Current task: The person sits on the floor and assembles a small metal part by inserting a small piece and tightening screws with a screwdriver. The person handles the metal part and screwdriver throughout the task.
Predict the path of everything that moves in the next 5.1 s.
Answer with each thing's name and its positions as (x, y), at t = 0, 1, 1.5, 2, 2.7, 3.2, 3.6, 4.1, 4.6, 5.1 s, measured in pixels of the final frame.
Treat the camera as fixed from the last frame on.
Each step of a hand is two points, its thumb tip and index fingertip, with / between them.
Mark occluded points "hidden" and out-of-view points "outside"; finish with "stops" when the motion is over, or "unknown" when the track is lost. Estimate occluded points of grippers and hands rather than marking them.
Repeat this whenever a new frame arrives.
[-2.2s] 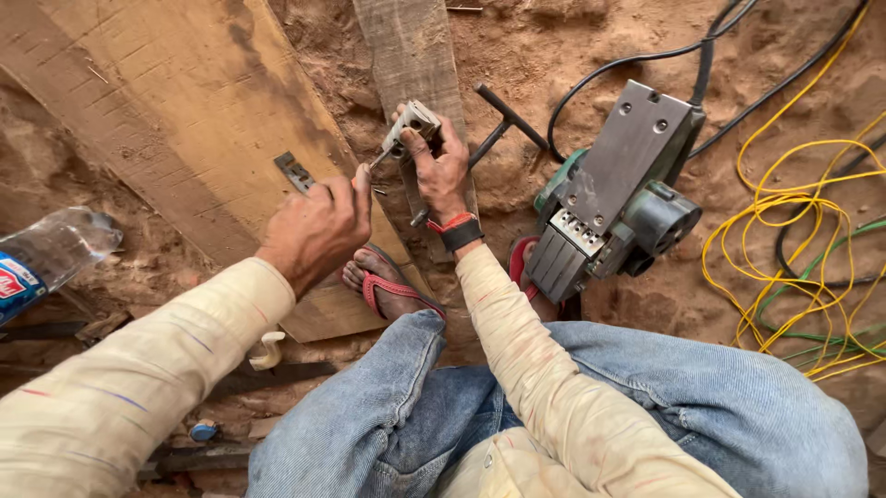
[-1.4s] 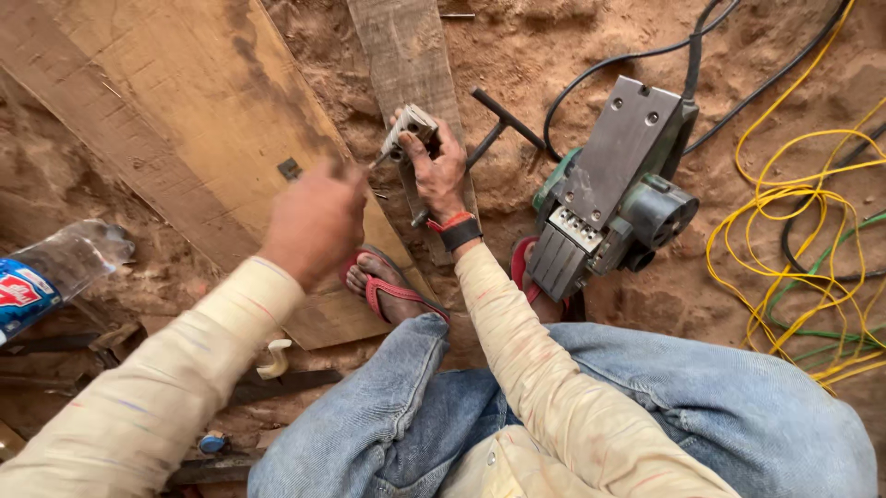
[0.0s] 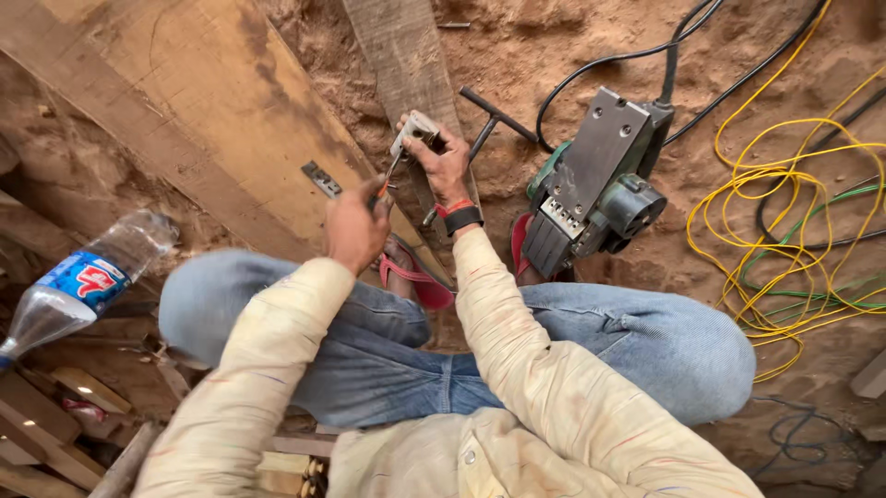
small metal block with screw holes: (417, 133) (417, 136) (420, 131) (424, 111) (436, 117) (430, 117) (430, 120) (429, 125) stops
orange-handled screwdriver: (382, 188) (378, 192) (383, 184) (386, 177) (400, 184) (410, 179) (417, 181) stops
left hand: (383, 197)/(380, 175) (373, 226)/(378, 187) (390, 214)/(385, 179) (387, 210)/(385, 173) (405, 213)/(398, 177) (418, 208)/(409, 173) (425, 201)/(419, 170) (429, 200)/(419, 169) (429, 203)/(419, 170) (418, 196)/(416, 163)
right hand: (391, 119)/(398, 84) (393, 116)/(400, 84) (403, 123)/(408, 93) (406, 119)/(407, 77) (418, 123)/(428, 90) (420, 117)/(422, 81) (422, 114)/(421, 82) (416, 117)/(415, 87) (412, 118)/(409, 85) (413, 123)/(412, 93)

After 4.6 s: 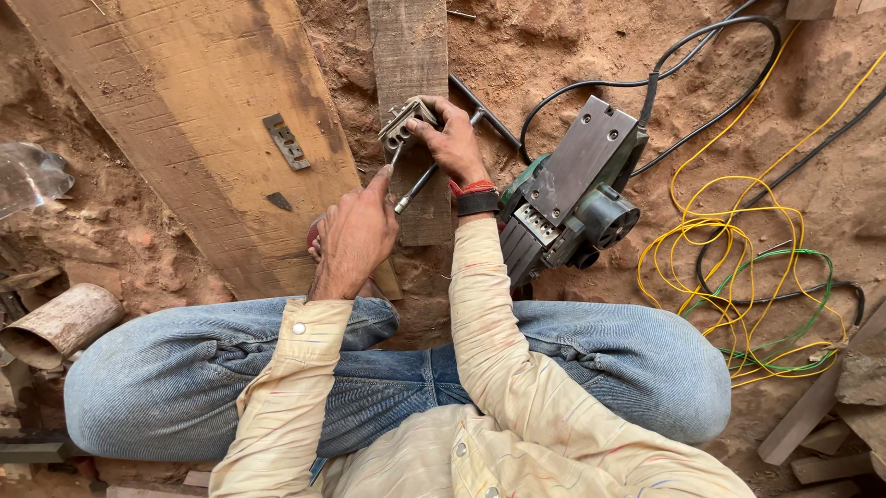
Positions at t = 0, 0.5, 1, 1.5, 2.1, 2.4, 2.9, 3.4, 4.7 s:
small metal block with screw holes: (404, 123) (405, 124) (403, 124) (402, 129) (401, 122) (405, 117) (398, 155) (391, 135) (354, 160)
orange-handled screwdriver: (386, 173) (385, 178) (384, 177) (384, 179) (384, 178) (340, 195) (239, 173) (267, 184) (240, 184)
left hand: (391, 201)/(386, 167) (379, 194)/(382, 163) (386, 183)/(385, 168) (385, 196)/(386, 174) (382, 187)/(380, 168) (338, 201)/(339, 179) (253, 166)/(227, 130) (305, 183)/(268, 160) (330, 161)/(307, 112)
right hand: (391, 108)/(394, 77) (391, 112)/(395, 85) (388, 114)/(392, 89) (392, 122)/(395, 100) (388, 112)/(391, 79) (407, 92)/(404, 70) (418, 115)/(399, 108) (433, 107)/(391, 97) (425, 107)/(360, 110)

